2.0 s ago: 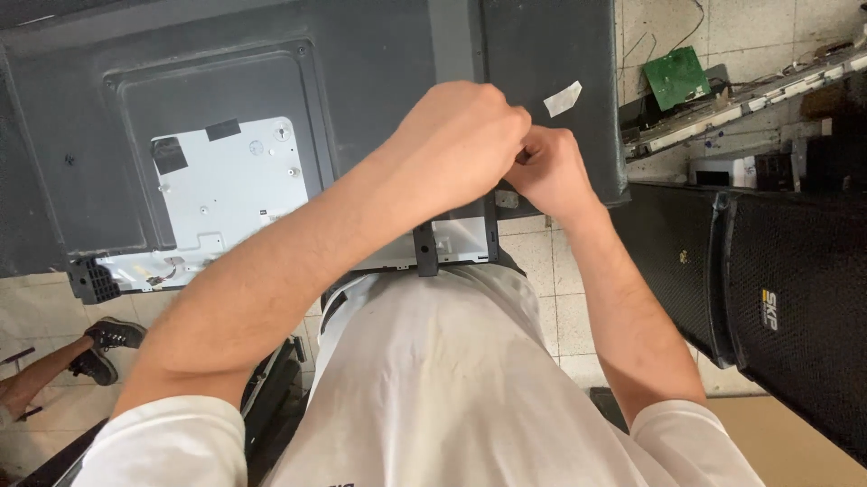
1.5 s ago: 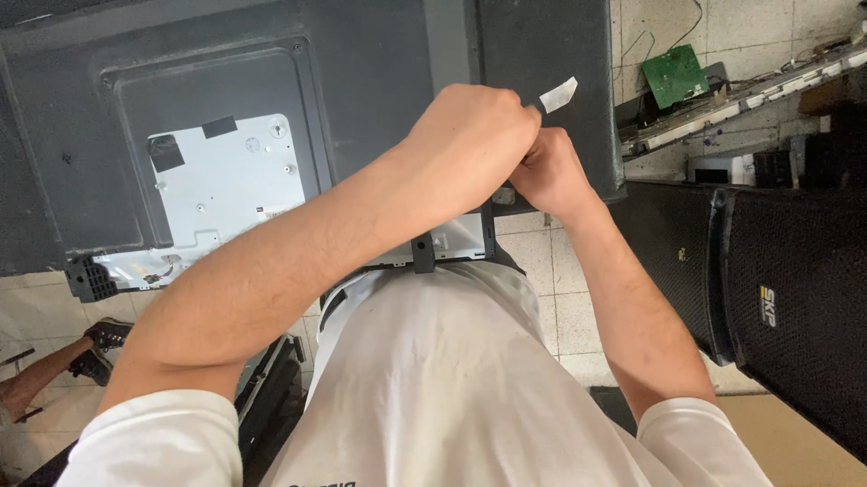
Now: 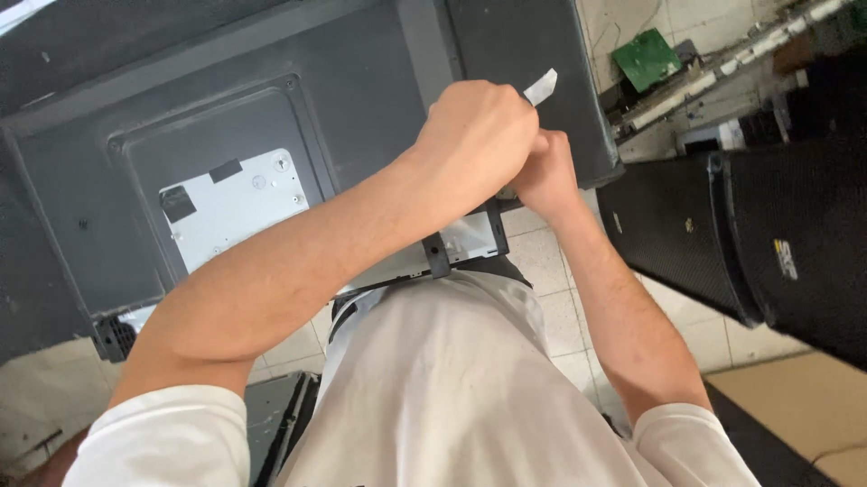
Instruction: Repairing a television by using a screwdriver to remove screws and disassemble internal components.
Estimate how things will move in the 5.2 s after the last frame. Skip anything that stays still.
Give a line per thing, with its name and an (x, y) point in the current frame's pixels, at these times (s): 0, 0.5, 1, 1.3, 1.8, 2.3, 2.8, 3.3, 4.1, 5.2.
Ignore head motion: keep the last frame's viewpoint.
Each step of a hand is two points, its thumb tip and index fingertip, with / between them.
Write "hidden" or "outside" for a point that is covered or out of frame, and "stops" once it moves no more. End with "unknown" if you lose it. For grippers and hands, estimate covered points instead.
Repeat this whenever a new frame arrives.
blue and yellow screwdriver: hidden hidden (464, 110) (387, 226) (403, 226) (421, 248) (426, 247) (452, 248) (472, 196) hidden
left hand: (460, 143)/(486, 163) (485, 137)/(506, 165) (480, 121)/(450, 135) (342, 201)/(346, 194) (323, 178)/(372, 187) (442, 242)/(423, 230) (447, 241)/(428, 230) (480, 245)/(466, 238) (494, 199)/(483, 188) (504, 176)/(468, 186)
right hand: (518, 169)/(543, 161) (522, 167)/(541, 182) (574, 183)/(575, 177) (594, 284)/(600, 259) (485, 256)/(512, 215) (474, 251)/(503, 212) (477, 249)/(499, 212) (476, 249)/(510, 194) (523, 234)/(537, 206) (490, 192)/(492, 201)

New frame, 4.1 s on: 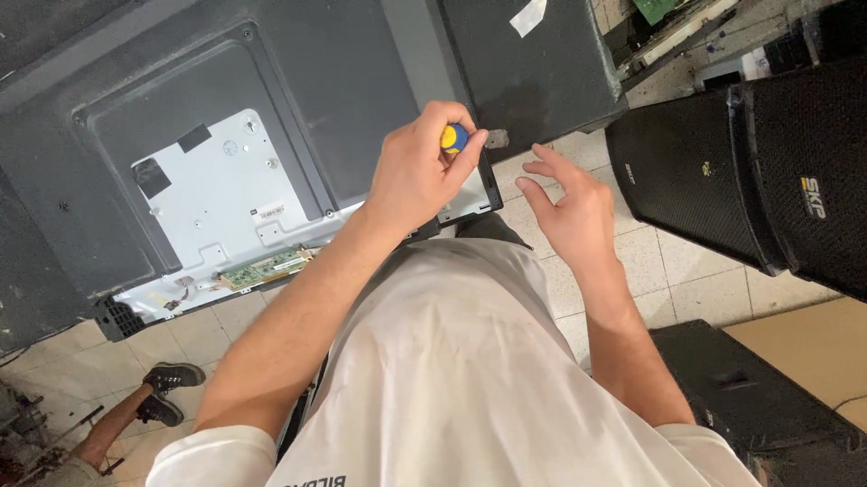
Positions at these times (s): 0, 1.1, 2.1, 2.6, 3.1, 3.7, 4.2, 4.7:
blue and yellow screwdriver: (455, 138) hidden (391, 98) (387, 150) (431, 152) (422, 178) (447, 203) (475, 213)
left hand: (480, 140)/(467, 128) (491, 113)/(449, 127) (408, 86)/(386, 82) (389, 136)/(378, 133) (434, 135)/(425, 134) (429, 172)/(410, 157) (462, 205)/(444, 188) (495, 217)/(482, 197)
right hand: (519, 181)/(533, 149) (480, 137)/(482, 146) (475, 137)/(471, 135) (489, 153)/(493, 145) (505, 180)/(516, 153) (479, 205)/(482, 199) (480, 203)/(479, 209) (485, 206)/(484, 208)

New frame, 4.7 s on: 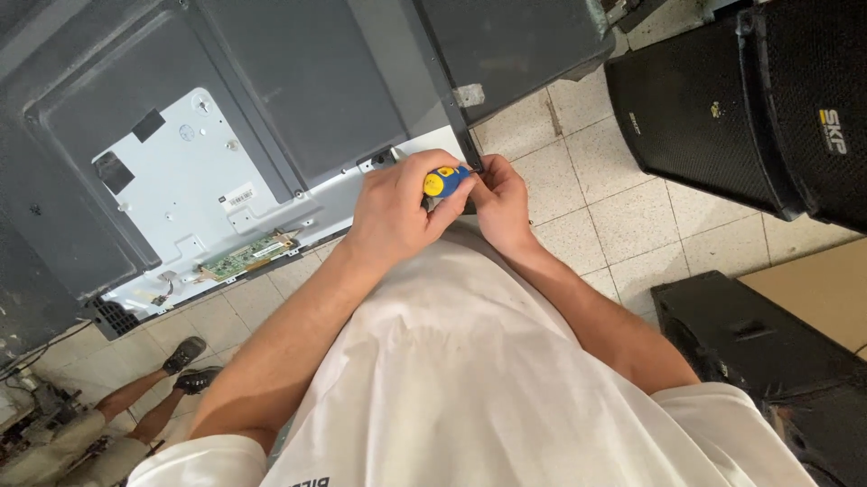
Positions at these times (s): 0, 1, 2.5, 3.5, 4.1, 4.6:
left hand: (470, 182)/(453, 161) (468, 191)/(476, 188) (451, 198)/(453, 210) (463, 191)/(466, 189) (443, 196)/(449, 201) (449, 173)/(435, 190)
right hand: (470, 171)/(471, 173) (461, 176)/(466, 176) (459, 170)/(460, 164) (459, 175)/(460, 169) (457, 168)/(459, 164) (452, 167)/(453, 167)

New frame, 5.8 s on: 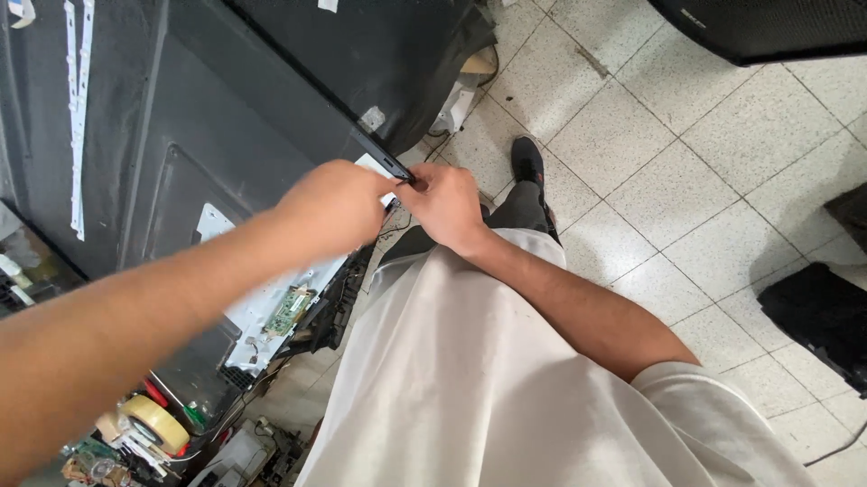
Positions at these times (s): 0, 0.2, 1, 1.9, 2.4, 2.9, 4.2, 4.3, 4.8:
blue and yellow screwdriver: (396, 184) (390, 186) (386, 186) (373, 211) (398, 187) (315, 262) (170, 453) (169, 451) (175, 456)
left hand: (377, 207)/(379, 204) (382, 210)/(369, 195) (361, 194)/(351, 213) (387, 203)/(381, 216) (381, 213)/(366, 226) (325, 275)/(310, 268) (156, 454)/(162, 447) (154, 452)/(161, 445) (162, 457)/(165, 452)
right hand: (403, 181)/(406, 177) (401, 182)/(404, 180) (403, 181)/(409, 186) (399, 182)/(405, 183) (406, 182)/(414, 182) (425, 167)/(439, 156) (184, 291)/(194, 294) (189, 285)/(198, 291) (191, 288)/(194, 284)

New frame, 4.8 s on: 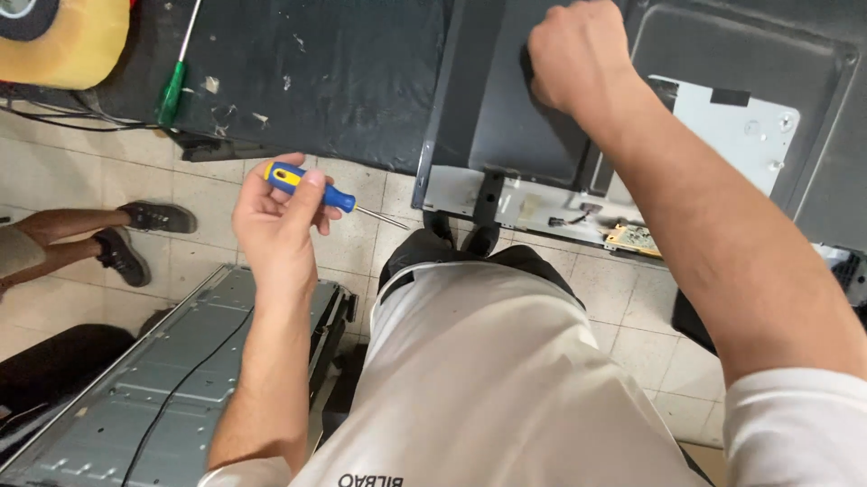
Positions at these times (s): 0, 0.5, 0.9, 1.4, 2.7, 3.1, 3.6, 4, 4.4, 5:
blue and yellow screwdriver: (329, 195) (339, 276) (386, 235) (280, 208) (382, 208) (389, 206) (390, 205) (383, 208) (388, 207) (385, 221)
left hand: (315, 173)/(303, 164) (318, 263)/(310, 256) (374, 226)/(351, 200) (267, 198)/(252, 171) (402, 213)/(386, 190) (407, 213)/(393, 188) (410, 211)/(396, 187) (404, 214)/(389, 190) (409, 212)/(394, 190) (401, 223)/(383, 198)

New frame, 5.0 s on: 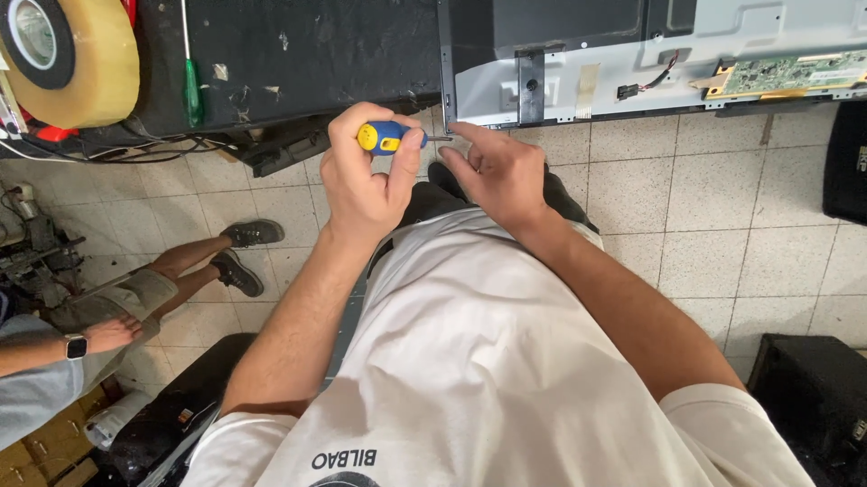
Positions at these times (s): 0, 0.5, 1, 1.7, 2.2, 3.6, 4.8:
blue and yellow screwdriver: (397, 138) (394, 144) (397, 145) (398, 142) (391, 136) (424, 111) hidden
left hand: (416, 136)/(385, 110) (416, 143)/(384, 116) (422, 145)/(394, 120) (420, 141)/(393, 117) (410, 135)/(383, 110) (450, 134)/(413, 96) (459, 116)/(435, 132)
right hand: (449, 150)/(455, 136) (449, 149)/(445, 139) (450, 149)/(445, 139) (452, 144)/(449, 133) (447, 143)/(447, 128) (441, 129)/(442, 120) (448, 135)/(450, 117)

